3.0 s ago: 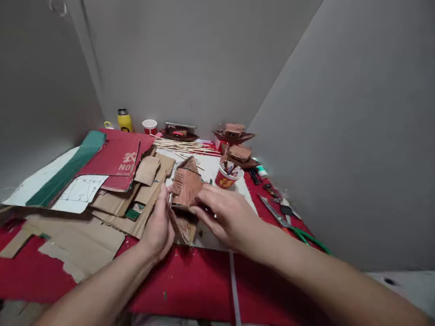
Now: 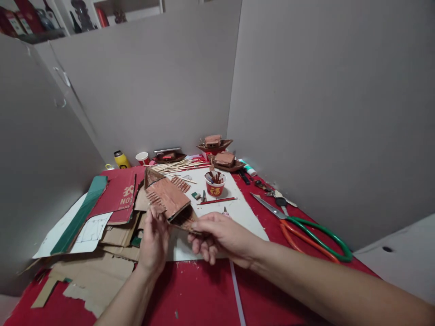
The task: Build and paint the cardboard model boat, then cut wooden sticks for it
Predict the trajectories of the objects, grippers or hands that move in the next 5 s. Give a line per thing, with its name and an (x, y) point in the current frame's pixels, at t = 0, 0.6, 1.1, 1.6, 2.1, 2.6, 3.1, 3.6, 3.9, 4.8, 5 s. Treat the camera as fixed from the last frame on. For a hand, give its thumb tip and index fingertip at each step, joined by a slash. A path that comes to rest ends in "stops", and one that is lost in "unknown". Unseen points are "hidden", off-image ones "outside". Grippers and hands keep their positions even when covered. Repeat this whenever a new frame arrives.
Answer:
brown cardboard model boat: (170, 203) (204, 183) (211, 179) (211, 180) (207, 182) (201, 189) (192, 201) (186, 207) (191, 214) (198, 216) (200, 217)
right hand: (187, 227)/(190, 242) (222, 210)/(223, 224) (228, 206)/(228, 223) (227, 209)/(228, 223) (224, 209)/(224, 224) (221, 216)/(223, 231) (220, 227)/(221, 242) (213, 217)/(221, 239) (216, 225)/(212, 197) (220, 226)/(216, 217) (219, 228)/(215, 227)

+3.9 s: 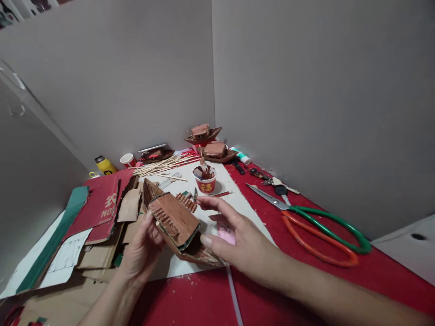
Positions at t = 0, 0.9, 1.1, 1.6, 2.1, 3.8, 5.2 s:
brown cardboard model boat: (177, 224) (182, 226) (185, 227) (189, 229) (189, 231) (198, 236) (203, 183)
left hand: (152, 212)/(159, 206) (160, 214)/(170, 207) (164, 214)/(174, 207) (168, 217)/(177, 211) (170, 218)/(176, 214) (178, 223)/(185, 222) (148, 205)/(164, 197)
right hand: (203, 237)/(197, 201) (206, 240)/(199, 229) (206, 242)/(200, 242) (202, 246)/(201, 244) (202, 247)/(203, 250) (209, 259)/(209, 247) (213, 218)/(224, 240)

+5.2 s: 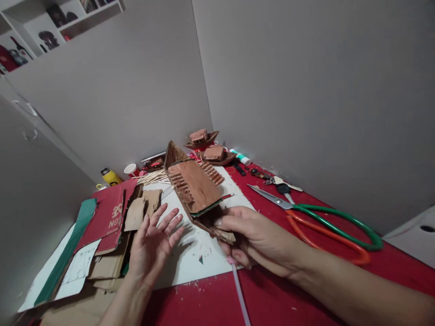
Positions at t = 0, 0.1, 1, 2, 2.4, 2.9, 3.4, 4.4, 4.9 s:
brown cardboard model boat: (198, 190) (199, 186) (192, 198) (176, 251) (172, 248) stops
left hand: (151, 213)/(167, 205) (157, 215)/(166, 206) (173, 225)/(167, 212) (111, 253)/(133, 215) (134, 238)/(168, 213) (139, 241)/(174, 215) (130, 227)/(166, 208) (139, 231)/(176, 212) (132, 242)/(148, 214)
right hand: (211, 223)/(224, 244) (213, 221)/(223, 238) (203, 230)/(215, 243) (186, 265)/(204, 291) (202, 250)/(195, 243) (207, 247)/(211, 259) (207, 256)/(199, 256) (206, 252)/(205, 260) (216, 229)/(219, 236)

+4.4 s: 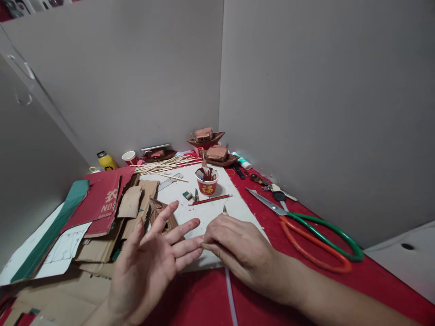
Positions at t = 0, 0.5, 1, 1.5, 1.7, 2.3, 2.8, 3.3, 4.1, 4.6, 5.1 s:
brown cardboard model boat: (164, 226) (164, 226) (164, 226) (164, 226) (171, 238) (178, 228) (170, 236) (182, 231) (184, 238) (182, 238) (177, 242)
left hand: (141, 216)/(178, 203) (135, 225)/(151, 199) unknown
right hand: (208, 244)/(206, 252) (223, 222)/(225, 229) (211, 306)/(209, 309) (197, 284)/(178, 273) (189, 275)/(162, 270) (196, 259)/(194, 267) (200, 279)/(198, 292) (201, 253)/(194, 249) (190, 256)/(194, 256) (191, 254)/(191, 258) (185, 263)/(184, 268)

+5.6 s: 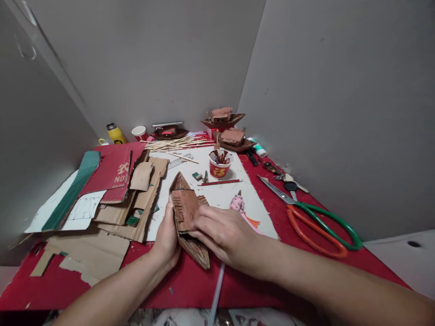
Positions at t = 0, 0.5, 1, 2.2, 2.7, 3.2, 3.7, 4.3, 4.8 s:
brown cardboard model boat: (187, 217) (186, 215) (182, 216) (181, 218) (176, 211) (177, 213) (177, 212) (175, 209) (179, 201)
left hand: (172, 198)/(193, 198) (173, 198)/(188, 195) (170, 197)/(185, 191) (168, 197)/(190, 197) (167, 195)/(188, 195) (167, 197)/(187, 196) (168, 196)/(184, 194) (165, 194)/(183, 192) (156, 189)/(181, 186)
right hand: (194, 232)/(195, 236) (190, 233)/(189, 239) (184, 234)/(188, 242) (185, 223)/(196, 223) (187, 219)/(199, 222) (178, 219)/(191, 218) (172, 223)/(186, 222) (201, 208)/(211, 218) (187, 213)/(197, 213)

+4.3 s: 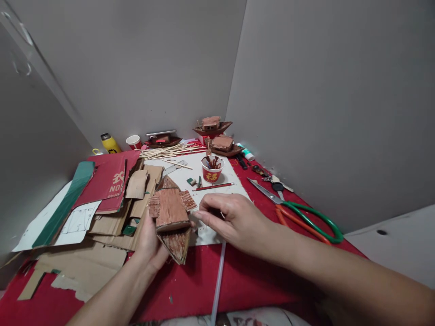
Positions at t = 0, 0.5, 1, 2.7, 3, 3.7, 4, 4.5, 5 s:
brown cardboard model boat: (172, 216) (175, 207) (176, 200) (141, 206) (147, 210) (163, 215) (164, 216) (175, 221) (176, 223)
large scissors with green and orange handles: (291, 208) (291, 208) (291, 208) hidden hidden (234, 230) (234, 229) stops
left hand: (161, 201)/(179, 198) (153, 196)/(177, 192) (164, 204)/(171, 197) (113, 215)/(148, 194) (112, 220)/(160, 203) (150, 230)/(171, 215) (141, 224)/(165, 213) (147, 223)/(178, 213) (142, 222)/(183, 216)
right hand: (197, 213)/(207, 222) (184, 218)/(193, 218) (190, 210)/(196, 210) unknown

